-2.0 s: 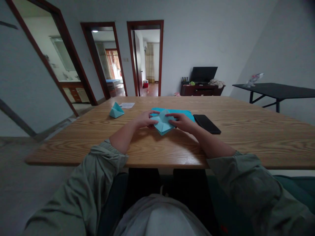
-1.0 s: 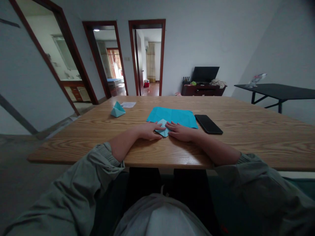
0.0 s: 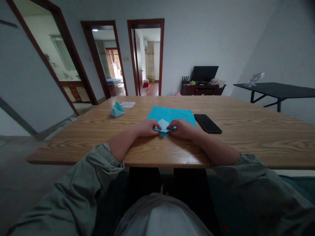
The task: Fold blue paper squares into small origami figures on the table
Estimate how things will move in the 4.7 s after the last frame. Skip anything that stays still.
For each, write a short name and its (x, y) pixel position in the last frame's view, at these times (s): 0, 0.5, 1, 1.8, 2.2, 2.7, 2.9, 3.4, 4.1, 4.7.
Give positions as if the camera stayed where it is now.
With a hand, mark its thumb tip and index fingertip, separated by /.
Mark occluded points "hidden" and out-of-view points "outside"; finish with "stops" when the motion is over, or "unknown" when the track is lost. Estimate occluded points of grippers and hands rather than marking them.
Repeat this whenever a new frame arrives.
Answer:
light blue origami boat: (164, 128) (164, 128) (164, 129) (165, 117) (160, 122) (163, 126) (161, 125) (161, 124) (161, 121) (164, 117)
left hand: (159, 133)/(161, 131) (158, 124)/(161, 117) (161, 128)/(163, 125) (163, 114)/(167, 120) (159, 116)/(157, 109) (157, 126)/(156, 123) (154, 132)/(155, 127) (156, 125)/(154, 126) (159, 126)/(157, 125) (161, 122)/(161, 113)
right hand: (171, 132)/(167, 130) (169, 124)/(166, 119) (168, 126)/(166, 125) (173, 113)/(169, 109) (160, 134)/(158, 113) (170, 129)/(165, 121) (169, 131)/(165, 128) (167, 123)/(167, 123) (165, 125)/(167, 126) (166, 119)/(165, 114)

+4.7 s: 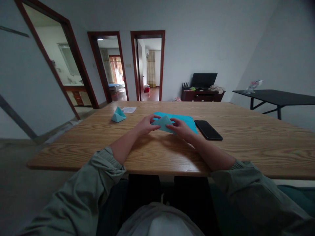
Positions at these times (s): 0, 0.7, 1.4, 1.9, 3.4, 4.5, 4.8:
left hand: (161, 128)/(161, 119) (169, 119)/(166, 122) (168, 120)/(167, 115) (164, 122)/(166, 115) (163, 118)/(165, 110) (165, 128)/(164, 126) (166, 127)/(166, 122)
right hand: (166, 125)/(165, 120) (171, 117)/(172, 110) (166, 122)/(163, 113) (167, 122)/(164, 115) (173, 122)/(169, 110) (166, 124)/(166, 125) (166, 124)/(166, 125)

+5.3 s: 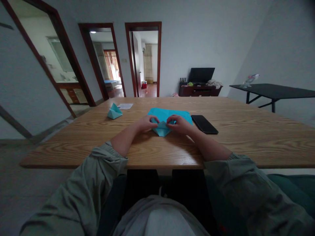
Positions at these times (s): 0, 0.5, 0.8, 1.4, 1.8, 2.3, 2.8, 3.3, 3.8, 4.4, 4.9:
light blue origami boat: (162, 128) (163, 128) (163, 128) (163, 128) (133, 108) (128, 109) (125, 112) stops
bright blue paper sheet: (170, 116) (170, 116) (170, 116) (170, 116) (168, 118) (167, 121) (166, 122) (166, 123) (162, 126) (162, 128) (161, 129)
left hand: (158, 126)/(158, 124) (155, 129)/(157, 125) (155, 129)/(157, 124) (154, 132)/(152, 129) (133, 115)/(130, 114) (132, 110)/(129, 105) (150, 131)/(150, 126) (153, 133)/(152, 127) (152, 123)/(153, 124) (154, 131)/(158, 126) (147, 132)/(154, 125)
right hand: (167, 124)/(167, 125) (174, 126)/(171, 126) (173, 127)/(168, 125) (172, 123)/(168, 122) (174, 124)/(172, 121) (172, 126)/(173, 125) (184, 114)/(184, 116) (190, 104)/(183, 107) (163, 128)/(161, 126) (169, 128)/(165, 125) (176, 130)/(171, 121)

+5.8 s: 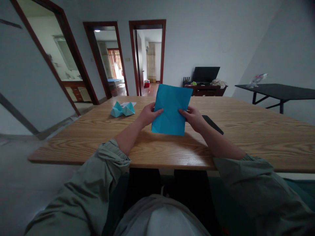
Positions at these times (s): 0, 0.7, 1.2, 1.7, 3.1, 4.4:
bright blue paper sheet: (171, 110) (167, 130) (170, 129) (167, 129) (167, 111) (167, 129)
left hand: (163, 110)/(162, 105) (157, 124)/(159, 124) (168, 130)/(167, 123) (166, 130)/(162, 122) (154, 109)/(155, 107) (166, 129)/(167, 124)
right hand: (179, 110)/(177, 108) (177, 125)/(170, 125) (176, 118)/(172, 114) (172, 128)/(169, 124) (182, 109)/(179, 109) (170, 132)/(166, 124)

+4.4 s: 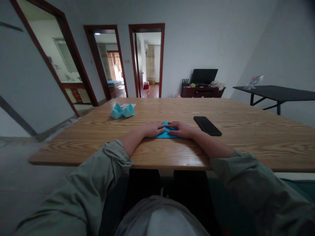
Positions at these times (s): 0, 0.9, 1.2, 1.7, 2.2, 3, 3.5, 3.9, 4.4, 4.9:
left hand: (165, 130)/(166, 125) (168, 134)/(168, 131) (164, 137)/(167, 132) (158, 129)/(161, 124) (157, 133)/(154, 127) (155, 131)/(155, 127) (152, 126)/(154, 125) (152, 126)/(153, 123) (152, 128)/(154, 124) (155, 129)/(153, 123)
right hand: (169, 133)/(165, 126) (172, 139)/(166, 128) (173, 135)/(168, 130) (175, 128)/(173, 124) (174, 130)/(176, 126) (175, 131)/(177, 127) (178, 129)/(178, 126) (179, 127)/(177, 125) (177, 130)/(175, 130) (173, 128)/(174, 126)

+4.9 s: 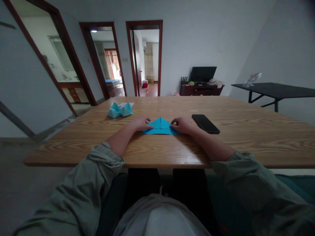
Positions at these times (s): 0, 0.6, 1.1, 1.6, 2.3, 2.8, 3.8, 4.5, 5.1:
left hand: (153, 127)/(151, 122) (152, 124)/(152, 122) (150, 128)/(151, 127) (149, 126)/(152, 118) (147, 129)/(151, 125) (144, 124)/(150, 124) (147, 128)/(149, 125) (148, 125)/(148, 125) (148, 125)/(148, 125)
right hand: (171, 126)/(172, 124) (174, 122)/(173, 121) (175, 127)/(173, 127) (174, 127)/(171, 114) (177, 126)/(173, 125) (182, 122)/(175, 123) (182, 123)/(177, 124) (180, 128)/(176, 126) (180, 128)/(177, 126)

